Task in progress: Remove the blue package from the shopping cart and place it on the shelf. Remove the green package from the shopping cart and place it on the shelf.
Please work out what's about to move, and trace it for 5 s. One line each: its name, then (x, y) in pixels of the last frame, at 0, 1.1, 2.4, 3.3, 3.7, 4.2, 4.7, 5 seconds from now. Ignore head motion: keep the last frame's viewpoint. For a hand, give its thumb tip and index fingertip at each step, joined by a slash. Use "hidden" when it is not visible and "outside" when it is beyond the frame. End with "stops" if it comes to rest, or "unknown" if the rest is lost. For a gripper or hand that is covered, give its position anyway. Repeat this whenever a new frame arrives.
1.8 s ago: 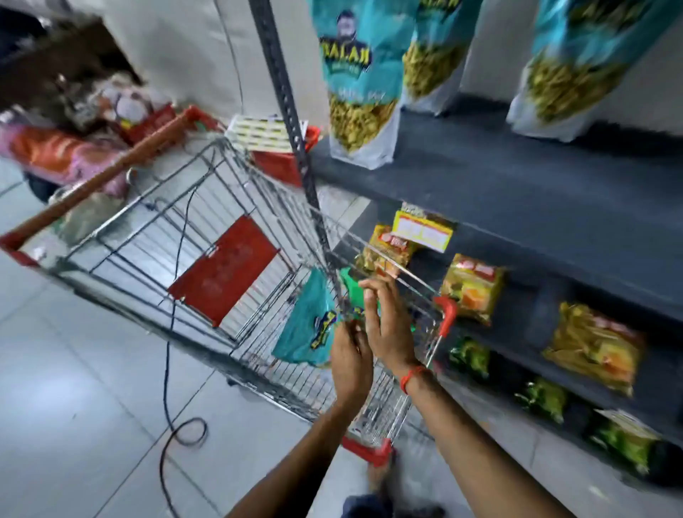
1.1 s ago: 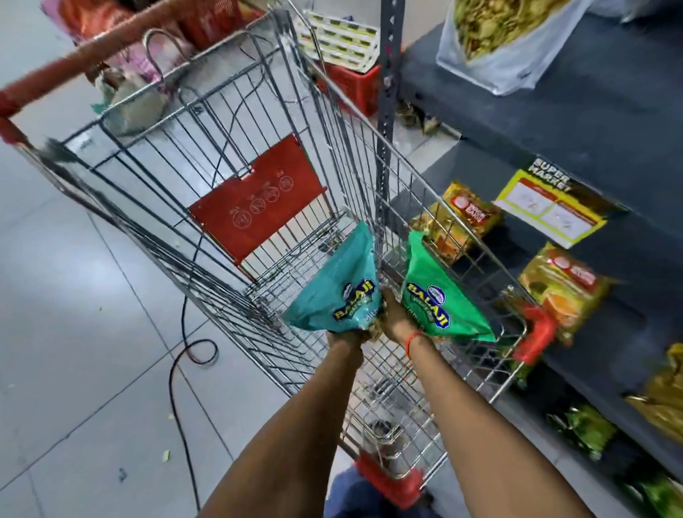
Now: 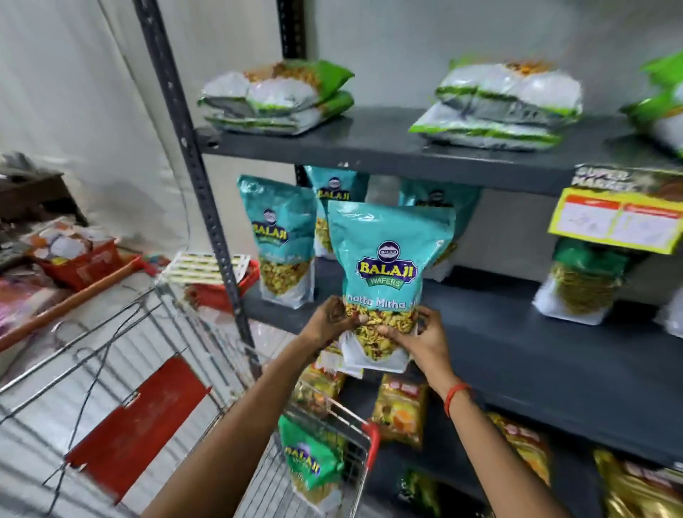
blue Balaji snack pouch: (384, 283) (425, 255) stops
green Balaji snack pouch: (309, 461) (309, 461) (326, 421) (613, 317) (626, 304) (646, 329) (662, 336) (662, 336)
left hand: (359, 323)/(355, 319) (354, 334)/(329, 305) (290, 440)/(291, 418) (577, 363)/(562, 331) (600, 357)/(564, 313) (605, 388)/(576, 347) (616, 356)/(573, 302) (491, 292)/(455, 256)
right hand: (380, 331)/(410, 312) (369, 341)/(395, 326) (311, 473)/(322, 461) (631, 361)/(632, 337) (638, 362)/(643, 329) (646, 400)/(656, 363) (673, 377)/outside (506, 309)/(536, 286)

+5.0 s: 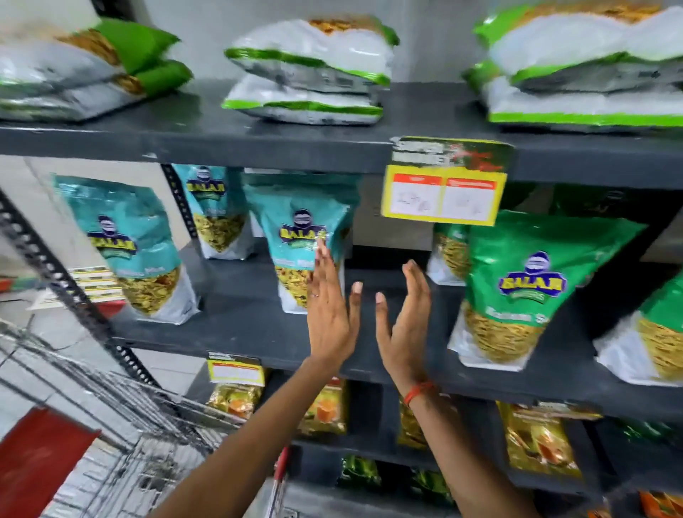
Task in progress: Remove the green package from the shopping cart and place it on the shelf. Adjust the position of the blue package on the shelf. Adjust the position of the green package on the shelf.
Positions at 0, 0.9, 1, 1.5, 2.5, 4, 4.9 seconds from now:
blue Balaji snack pouch: (304, 244) (294, 263) stops
green Balaji snack pouch: (528, 290) (528, 290) (528, 290) (528, 290) (528, 290) (528, 290) (502, 285)
blue Balaji snack pouch: (128, 250) (128, 250) (128, 250) (147, 247) (150, 261) stops
left hand: (359, 281)/(321, 246) (280, 324)/(271, 297) (275, 315)/(255, 282) (153, 302)/(105, 288) (168, 297)/(120, 281) (343, 298)/(321, 261) (492, 357)/(452, 306)
right hand: (379, 294)/(404, 266) (289, 326)/(323, 296) (289, 318)/(334, 291) (176, 307)/(200, 283) (180, 289)/(203, 266) (364, 296)/(386, 270) (496, 351)/(534, 319)

